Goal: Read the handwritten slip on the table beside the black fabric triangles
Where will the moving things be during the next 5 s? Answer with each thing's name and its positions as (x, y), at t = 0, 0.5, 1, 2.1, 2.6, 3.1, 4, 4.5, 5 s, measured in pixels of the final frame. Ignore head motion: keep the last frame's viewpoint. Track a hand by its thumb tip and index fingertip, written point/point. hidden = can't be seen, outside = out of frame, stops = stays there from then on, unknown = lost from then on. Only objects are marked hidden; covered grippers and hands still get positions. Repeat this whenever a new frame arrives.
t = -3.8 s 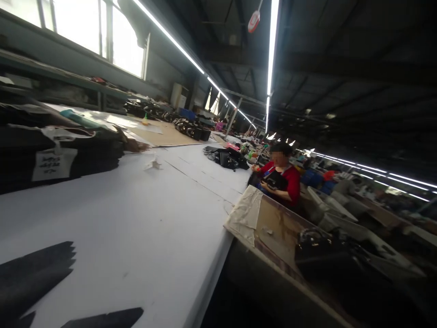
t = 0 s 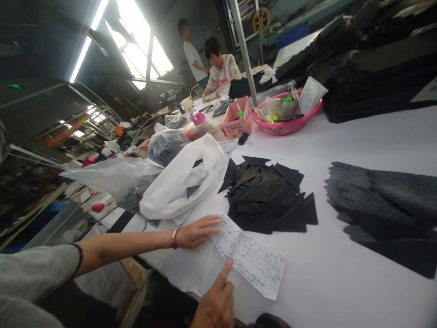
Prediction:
left hand: (208, 238)/(219, 231) (213, 239)/(225, 226) (211, 236)/(224, 223) (211, 236)/(225, 227) (212, 238)/(224, 226) (211, 237)/(223, 222) (212, 237)/(224, 226) (214, 239)/(225, 227) (211, 239)/(222, 221)
right hand: (223, 292)/(236, 262) (214, 279)/(223, 254) (220, 282)/(228, 258) (234, 267)/(237, 265) (227, 265)/(230, 266) (202, 276)/(204, 259) (220, 274)/(233, 256) (236, 272)/(244, 257) (208, 254)/(211, 240)

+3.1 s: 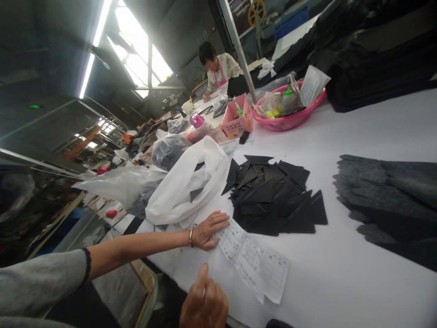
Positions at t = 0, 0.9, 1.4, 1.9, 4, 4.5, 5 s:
left hand: (217, 240)/(228, 225) (218, 240)/(230, 229) (220, 242)/(230, 230) (217, 243)/(227, 223) (213, 229)/(222, 214) (214, 234)/(223, 215) (218, 233)/(225, 217)
right hand: (208, 281)/(209, 264) (227, 279)/(239, 260) (243, 276)/(250, 261) (214, 258)/(216, 244) unknown

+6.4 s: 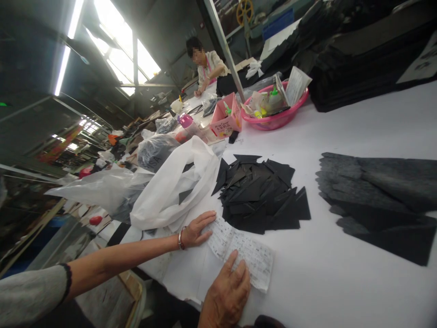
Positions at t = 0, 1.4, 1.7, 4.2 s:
right hand: (231, 275)/(236, 255) (229, 277)/(231, 256) (231, 279)/(232, 258) (235, 283)/(241, 259)

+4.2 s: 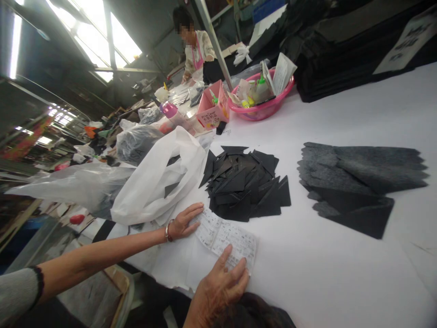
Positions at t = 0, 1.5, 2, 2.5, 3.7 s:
left hand: (197, 222)/(203, 209) (191, 219)/(197, 205) (192, 221)/(196, 203) (192, 224)/(195, 204) (193, 238)/(196, 203)
right hand: (221, 268)/(227, 246) (201, 244)/(202, 231) (201, 242)/(200, 233) (202, 245)/(200, 236) (205, 236)/(203, 235)

